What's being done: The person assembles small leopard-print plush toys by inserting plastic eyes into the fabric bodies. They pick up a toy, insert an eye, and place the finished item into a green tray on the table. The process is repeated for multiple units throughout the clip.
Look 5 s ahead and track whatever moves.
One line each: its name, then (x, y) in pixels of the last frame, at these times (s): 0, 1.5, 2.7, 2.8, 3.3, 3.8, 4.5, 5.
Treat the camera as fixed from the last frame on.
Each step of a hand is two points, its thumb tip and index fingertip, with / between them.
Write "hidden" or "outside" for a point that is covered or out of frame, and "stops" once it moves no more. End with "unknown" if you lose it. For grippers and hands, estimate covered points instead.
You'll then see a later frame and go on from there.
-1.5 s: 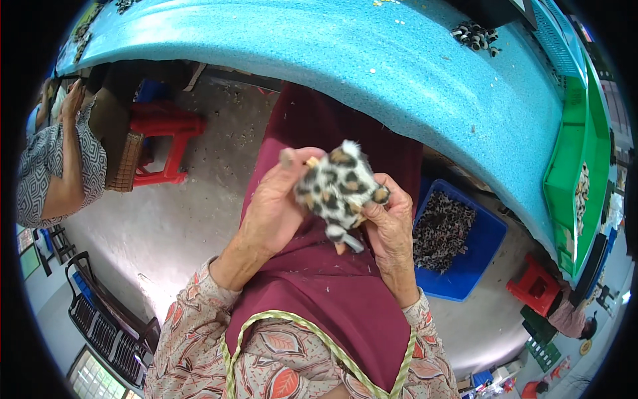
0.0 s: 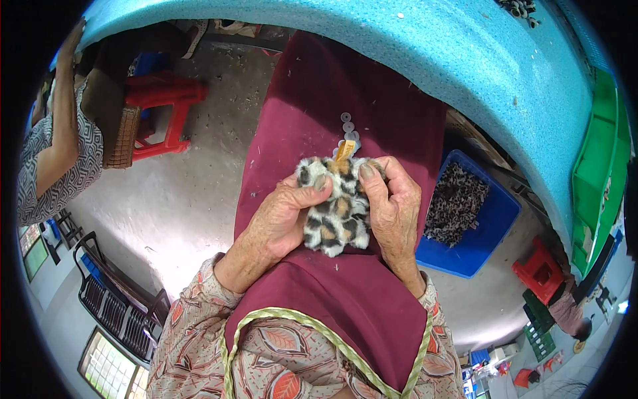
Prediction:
leopard-print plush toy body: (336, 204) (334, 225) (320, 196) (326, 189) (327, 198) (326, 205) (333, 230) (318, 254)
black and yellow plastic eye: hidden hidden (529, 52) (542, 68) (351, 197) (348, 198) hidden hidden
left hand: (328, 174)/(339, 170) (331, 200)/(341, 190) (309, 177)/(319, 161) (313, 165)/(325, 157) (325, 170)/(337, 163) (335, 179)/(344, 172) (345, 234)/(345, 208) (311, 256)/(317, 246)
right hand: (364, 164)/(365, 174) (343, 194)/(349, 189) (542, 58)/(537, 43) (546, 77)/(544, 64) (358, 201)/(359, 166) (357, 199)/(355, 167) (356, 221)/(352, 187) (336, 260)/(336, 254)

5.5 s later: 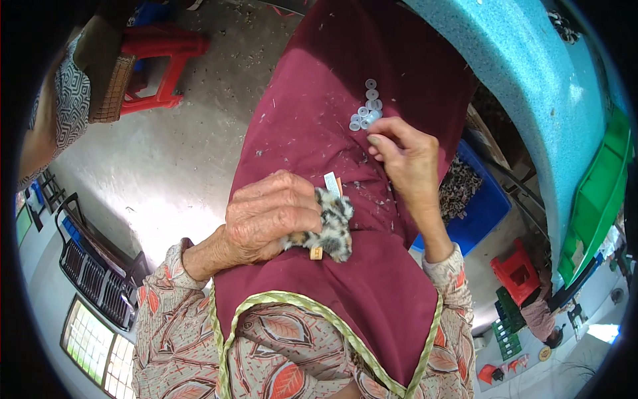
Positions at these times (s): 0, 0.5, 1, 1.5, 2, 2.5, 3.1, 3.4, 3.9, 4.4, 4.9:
leopard-print plush toy body: (325, 225) (327, 227) (328, 226) (323, 232) (322, 230) (321, 224) (316, 220) (319, 221) (329, 197) (328, 186) (331, 188)
black and yellow plastic eye: hidden hidden hidden hidden hidden hidden hidden hidden (320, 196) (321, 179) (324, 185)
translucent white plastic washer: hidden hidden (337, 158) (321, 212) (323, 208) (324, 204) hidden hidden hidden hidden hidden
left hand: (315, 229)/(318, 220) (314, 242)/(320, 225) (316, 244)/(320, 229) (313, 236)/(319, 222) (309, 230)/(318, 212) (319, 216)/(323, 189) (313, 216)/(320, 191) (321, 219)/(322, 195) (323, 197)/(335, 180) (335, 190)/(337, 165) (340, 195)/(341, 167)
right hand: (373, 138)/(374, 128) (362, 122)/(356, 117) (342, 159)/(340, 147) (333, 213)/(323, 199) (336, 207)/(327, 198) (335, 207)/(326, 196) (338, 223)/(340, 207) (328, 227)/(330, 212) (350, 176)/(354, 173) (373, 152)/(355, 158) (366, 157)/(359, 171)

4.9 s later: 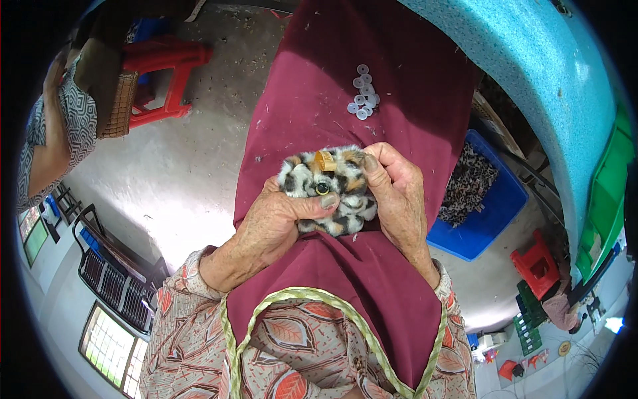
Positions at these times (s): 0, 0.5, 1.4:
leopard-print plush toy body: (329, 191) (330, 190) (324, 173)
black and yellow plastic eye: (322, 188) (325, 187) (314, 163)
left hand: (337, 197)/(339, 168) (339, 196)/(340, 165) (322, 176)/(328, 158)
right hand: (363, 156)/(358, 170) (366, 162)/(367, 180) unknown

